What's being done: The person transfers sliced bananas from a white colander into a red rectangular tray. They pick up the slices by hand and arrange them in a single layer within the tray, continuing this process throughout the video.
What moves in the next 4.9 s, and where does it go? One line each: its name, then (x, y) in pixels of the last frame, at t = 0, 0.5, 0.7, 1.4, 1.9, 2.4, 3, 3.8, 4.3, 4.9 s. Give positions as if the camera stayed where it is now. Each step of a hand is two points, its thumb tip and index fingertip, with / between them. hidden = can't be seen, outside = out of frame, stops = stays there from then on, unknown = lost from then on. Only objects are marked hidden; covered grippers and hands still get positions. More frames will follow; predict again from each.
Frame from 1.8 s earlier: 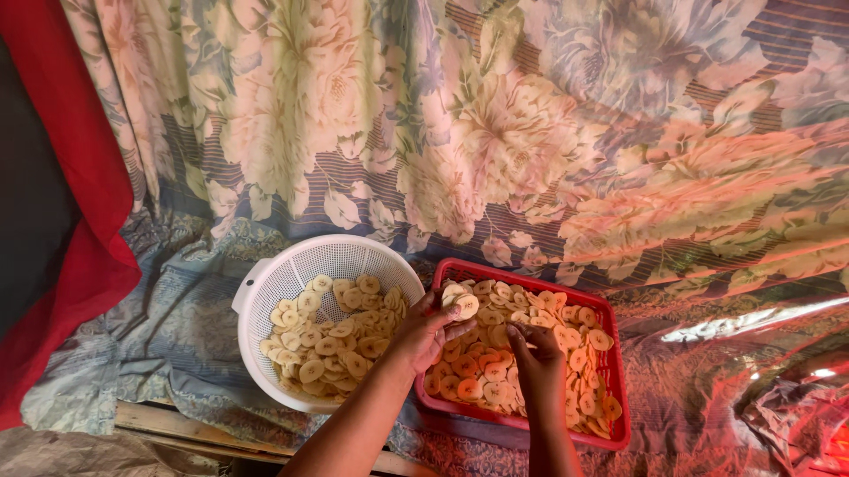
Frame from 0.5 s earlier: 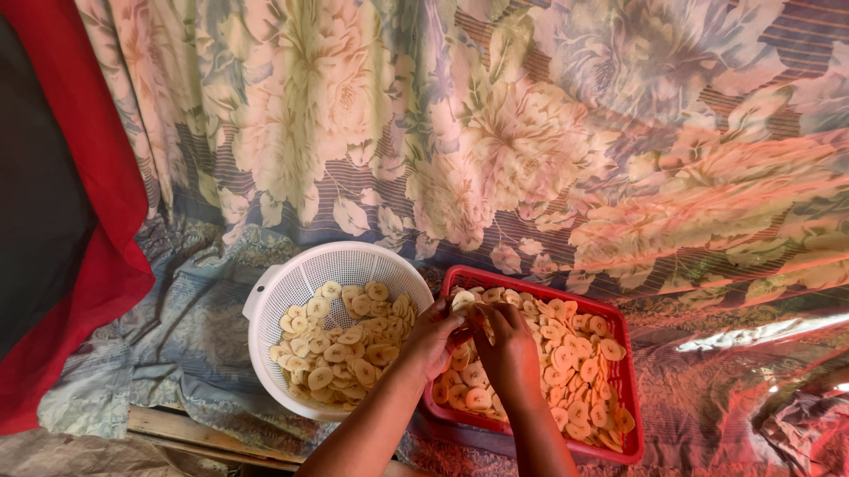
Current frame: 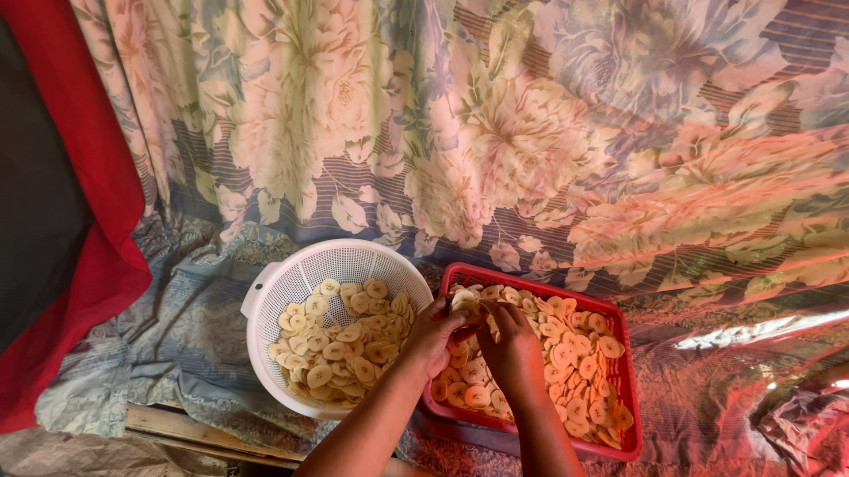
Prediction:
clump of banana slices: (464, 303) (465, 304) (463, 304) (469, 300) (472, 305) (475, 309) (470, 311) (475, 322) (467, 308) (461, 296)
left hand: (464, 313)/(467, 297) (470, 314)/(472, 297) (471, 313)/(471, 297) (459, 302)/(467, 294) (468, 311)/(471, 294) (477, 324)/(481, 304) (466, 317)/(472, 297) (474, 337)/(483, 302) (463, 321)/(469, 297) (454, 305)/(456, 285)
right hand: (482, 324)/(486, 303) (496, 319)/(500, 301) (517, 313)/(509, 301) (478, 314)/(480, 302) (505, 311)/(512, 299) (479, 312)/(493, 302) (527, 306)/(524, 296) (506, 315)/(502, 304) (484, 263)/(479, 257) (471, 296)/(472, 285)

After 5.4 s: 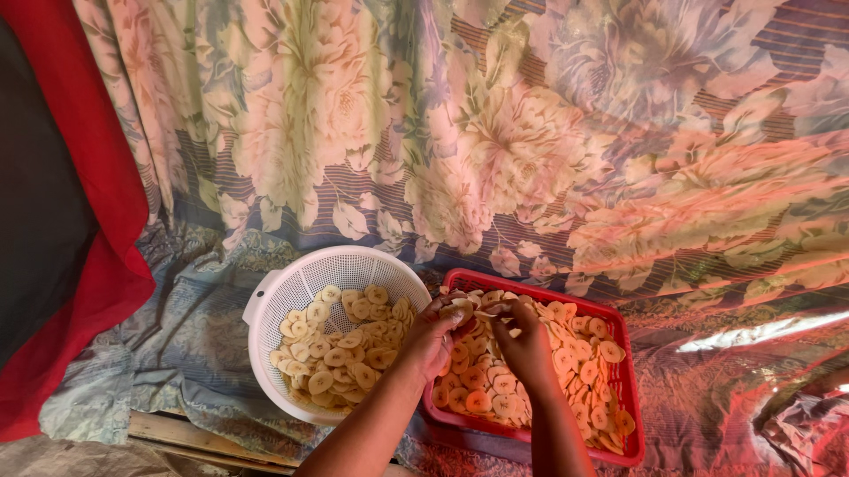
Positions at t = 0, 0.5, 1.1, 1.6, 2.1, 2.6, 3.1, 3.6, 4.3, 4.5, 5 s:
clump of banana slices: (459, 310) (469, 320) (478, 323) (478, 330) (476, 324) (478, 325) (483, 313) (496, 314) (500, 323) (514, 331) (515, 327)
left hand: (461, 312)/(463, 296) (476, 337)/(485, 305) (468, 316)/(490, 309) (463, 318)/(489, 309) (470, 316)/(491, 309) (482, 319)/(485, 317) (488, 311)/(482, 308) (485, 317)/(507, 290) (492, 324)/(509, 305) (524, 338)/(529, 322) (507, 335)/(519, 312)
right hand: (492, 318)/(490, 310) (489, 316)/(491, 302) (476, 338)/(478, 316) (526, 321)/(527, 314) (480, 328)/(481, 316) (508, 316)/(506, 312) (528, 300)/(529, 300) (512, 338)/(515, 314) (572, 327)/(571, 321) (562, 331)/(560, 326) (535, 338)/(539, 328)

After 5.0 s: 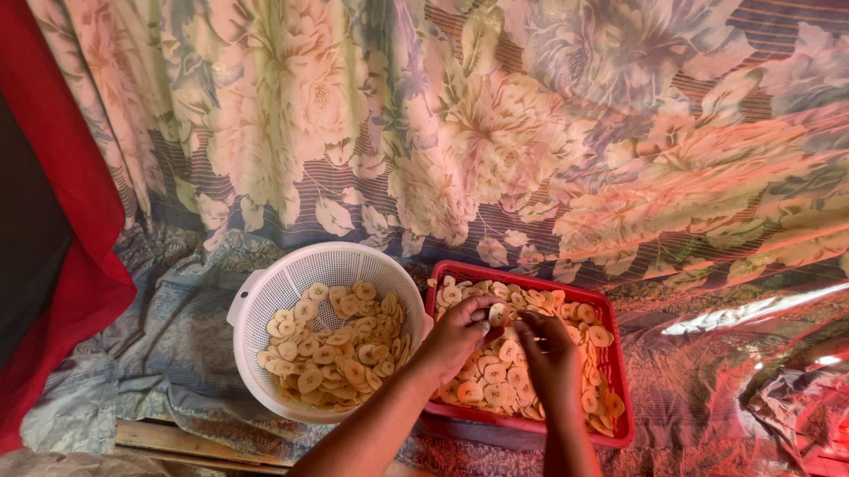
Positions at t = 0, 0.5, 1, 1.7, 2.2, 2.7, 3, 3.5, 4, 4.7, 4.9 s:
small stack of banana slices: hidden hidden hidden hidden (382, 300) (449, 316) (456, 327) (465, 330) (461, 290) stops
left hand: (491, 324)/(502, 300) (491, 332)/(500, 305) (489, 325)/(489, 312) (398, 302)/(384, 287) (384, 300)/(385, 284) (442, 318)/(445, 307) (453, 328)/(458, 319) (458, 330)/(463, 320) (455, 291)/(456, 281) stops
right hand: (519, 326)/(523, 315) (521, 320)/(516, 309) (526, 329)/(526, 320) (567, 321)/(563, 319) (539, 327)/(534, 326) (470, 323)/(463, 313) (479, 327)/(470, 326) (487, 329)/(479, 330) (516, 281)/(511, 279) (508, 275)/(503, 279) (497, 279)/(494, 267)

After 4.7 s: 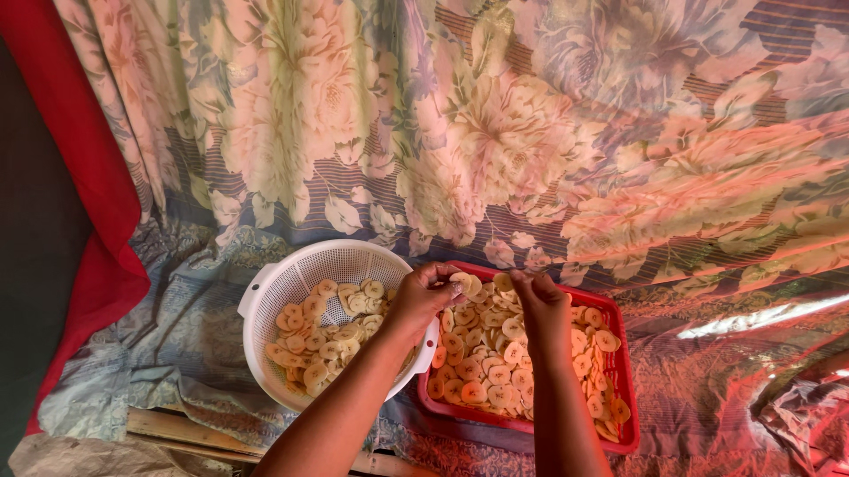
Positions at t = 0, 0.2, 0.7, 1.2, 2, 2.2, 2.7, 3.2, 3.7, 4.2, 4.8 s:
small stack of banana slices: hidden hidden hidden hidden hidden (393, 290) (442, 300) (471, 312) (473, 317) (481, 317) (486, 295)
left hand: (459, 283)/(459, 276) (461, 285)/(462, 278) (453, 284)/(456, 274) (398, 304)/(397, 291) (402, 301)/(398, 293) (393, 292)/(396, 282) (431, 308)/(444, 292) (465, 313)/(467, 296) (467, 318)/(470, 304) (482, 313)/(485, 304) (488, 291)/(486, 286)
right hand: (516, 276)/(511, 280) (505, 279)/(503, 267) (493, 278)/(491, 276) (513, 277)/(509, 274) (492, 298)/(488, 294) (486, 298)/(481, 294) (446, 314)/(447, 299) (501, 308)/(502, 299) (520, 307)/(514, 308) (525, 318)/(524, 307) (520, 315)/(517, 305)

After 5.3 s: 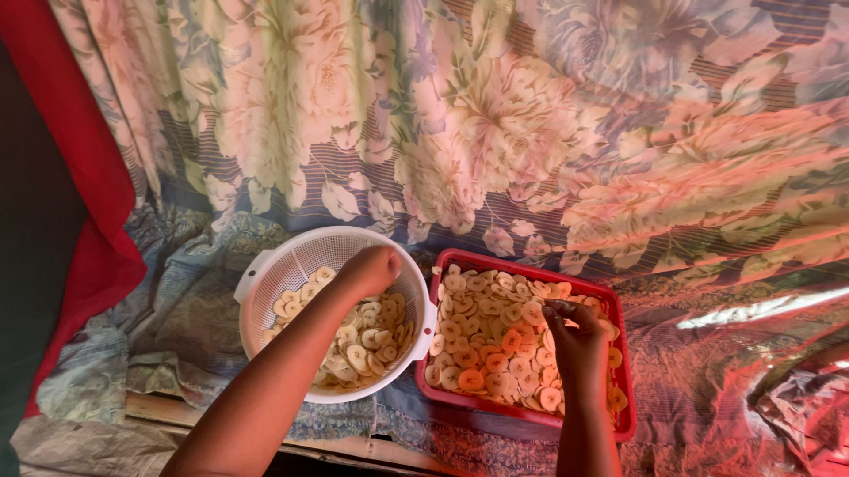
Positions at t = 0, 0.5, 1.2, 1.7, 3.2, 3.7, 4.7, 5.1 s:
clump of banana slices: hidden hidden (373, 270) (455, 310) (486, 301) (487, 298) (476, 278) (465, 276)
left hand: (394, 268)/(391, 269) (360, 303)/(357, 270) (367, 273)/(371, 258) (449, 316)/(457, 294) (465, 288)/(484, 286) (475, 294)/(487, 284) (466, 284)/(477, 270) (458, 280)/(470, 269)
right hand: (549, 309)/(550, 304) (547, 312)/(547, 305) (493, 312)/(490, 304) (520, 305)/(515, 299) (486, 325)/(495, 322) (499, 312)/(506, 296) (476, 301)/(482, 274) (517, 274)/(510, 273)

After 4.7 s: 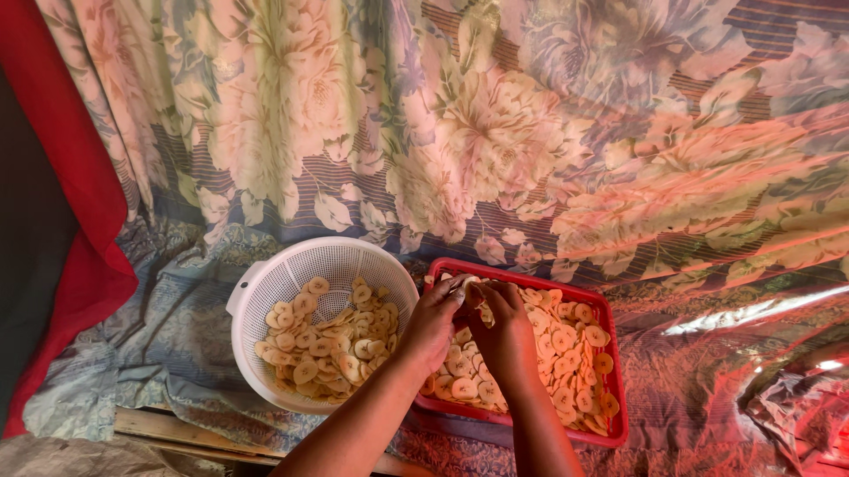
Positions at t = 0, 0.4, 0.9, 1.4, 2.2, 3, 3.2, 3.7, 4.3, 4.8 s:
small stack of banana slices: hidden hidden hidden hidden (460, 301) (493, 319) (494, 321) (499, 322) (500, 328) (503, 329)
left hand: (460, 293)/(471, 280) (452, 290)/(464, 279) (430, 272)/(429, 254) (332, 323)/(340, 310) (449, 308)/(462, 291) (490, 332)/(498, 310) (496, 332)/(497, 311) (488, 324)/(499, 311) (491, 335)/(503, 313) (499, 333)/(505, 317)
right hand: (470, 311)/(476, 284) (510, 283)/(503, 282) (500, 283)/(495, 275) (507, 290)/(503, 295) (460, 320)/(463, 300) (498, 327)/(502, 318) (500, 328)/(506, 317) (518, 331)/(526, 316) (509, 332)/(505, 323) (542, 326)/(536, 323)

